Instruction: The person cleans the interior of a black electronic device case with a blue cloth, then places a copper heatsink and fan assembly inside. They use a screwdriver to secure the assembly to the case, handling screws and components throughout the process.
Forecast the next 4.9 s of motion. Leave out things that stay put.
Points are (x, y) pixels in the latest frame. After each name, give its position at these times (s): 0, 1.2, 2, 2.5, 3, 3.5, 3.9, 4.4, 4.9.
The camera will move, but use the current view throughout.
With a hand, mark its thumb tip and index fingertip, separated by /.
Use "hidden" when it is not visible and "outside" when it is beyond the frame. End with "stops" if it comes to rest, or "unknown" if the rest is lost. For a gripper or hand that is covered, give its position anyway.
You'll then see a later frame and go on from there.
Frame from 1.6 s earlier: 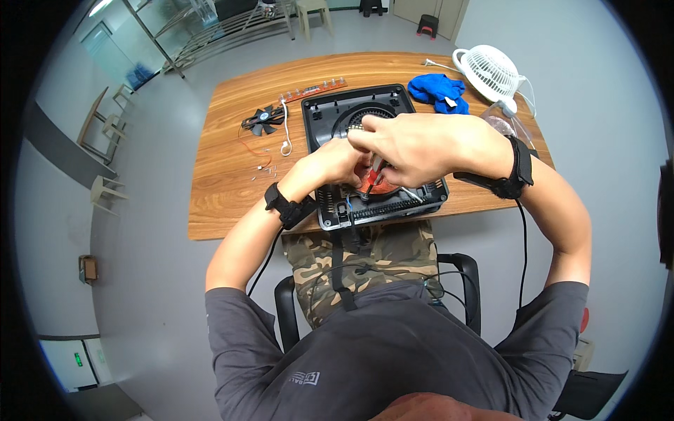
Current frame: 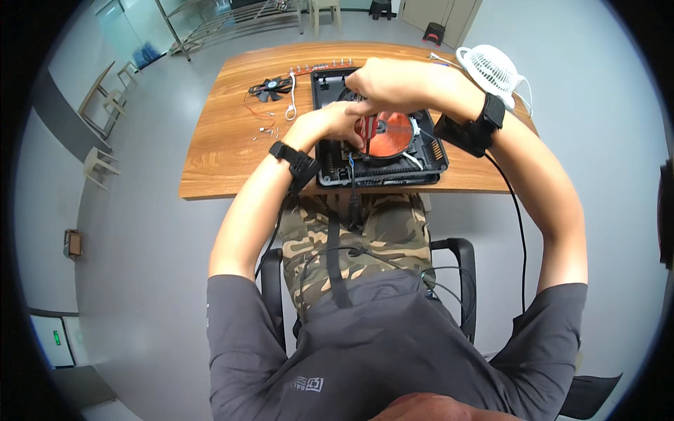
stars-and-stripes screwdriver: (370, 120) (380, 123) (381, 121) (381, 123) (376, 124) (378, 120) (382, 124) (382, 129) (381, 123)
right hand: (344, 114)/(367, 94) (362, 113)/(391, 99) (362, 108)/(395, 100) (358, 115)/(397, 107) (379, 124)/(380, 105) (378, 122)/(382, 102) (369, 107)/(396, 97) (380, 124)/(386, 112) (384, 104)/(397, 103)

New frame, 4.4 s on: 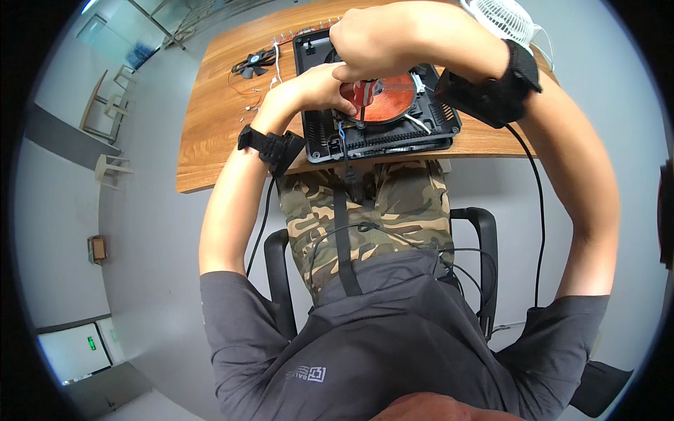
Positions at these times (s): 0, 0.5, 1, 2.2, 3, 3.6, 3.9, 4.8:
left hand: (351, 119)/(357, 90) (354, 116)/(347, 97) (351, 115)/(358, 96) (350, 117)/(344, 99) (354, 114)/(357, 87) (354, 115)/(355, 96) (351, 123)/(351, 100) (350, 115)/(355, 86)
right hand: (360, 83)/(371, 67) (357, 57)/(379, 53) (348, 81)/(352, 54) (359, 73)/(367, 58) (351, 78)/(387, 62) (354, 75)/(373, 62) (377, 85)/(379, 63) (339, 72)/(373, 59)

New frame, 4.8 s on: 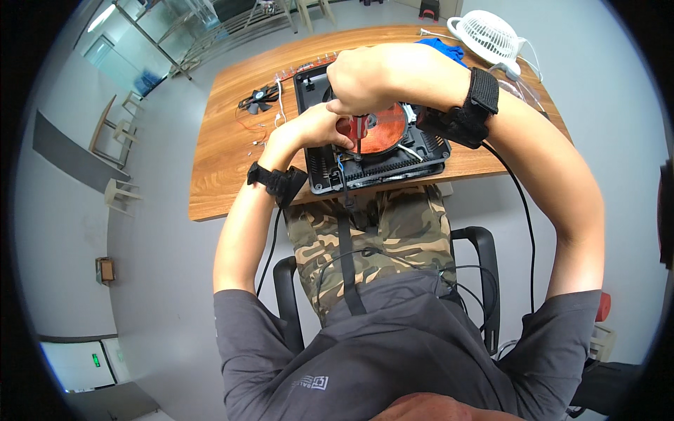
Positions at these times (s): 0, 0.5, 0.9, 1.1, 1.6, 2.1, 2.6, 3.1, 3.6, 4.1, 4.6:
stars-and-stripes screwdriver: (359, 122) (362, 121) (349, 122) (358, 121) (354, 121) (355, 119) (338, 77) (380, 76) (374, 84) (374, 88) (357, 77)
left hand: (348, 148)/(352, 121) (349, 152)/(344, 132) (345, 149)/(349, 128) (353, 150)/(355, 125) (352, 149)/(347, 133) (348, 146)/(350, 132) (356, 144)/(361, 124) (279, 122)/(283, 110) (267, 145)/(266, 137) (273, 139)/(270, 138) (330, 122)/(327, 116)
right hand: (334, 111)/(364, 97) (335, 109)/(369, 97) (341, 116)/(355, 100) (335, 106)/(361, 93) (361, 120)/(356, 103) (361, 119)/(357, 103) (344, 76)/(338, 50) (387, 71)/(386, 48) (380, 83)/(376, 63) (379, 86)/(381, 66) (365, 73)/(366, 52)

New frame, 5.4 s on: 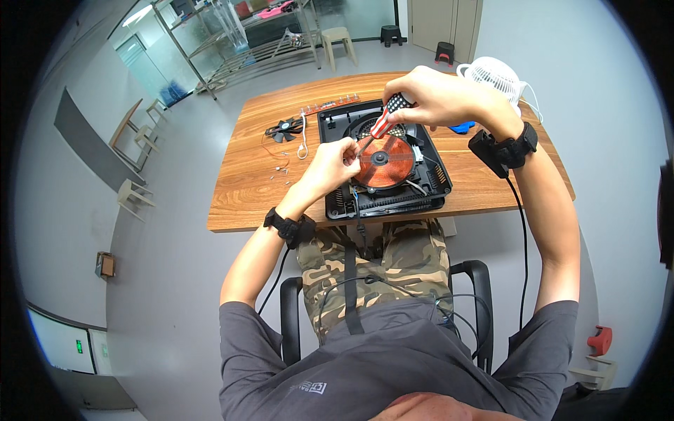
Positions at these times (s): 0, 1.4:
stars-and-stripes screwdriver: (383, 123) (401, 121)
small metal screw: (357, 156) (374, 155)
left hand: (358, 162)/(356, 155) (379, 160)/(371, 153)
right hand: (390, 119)/(393, 104) (406, 116)/(409, 100)

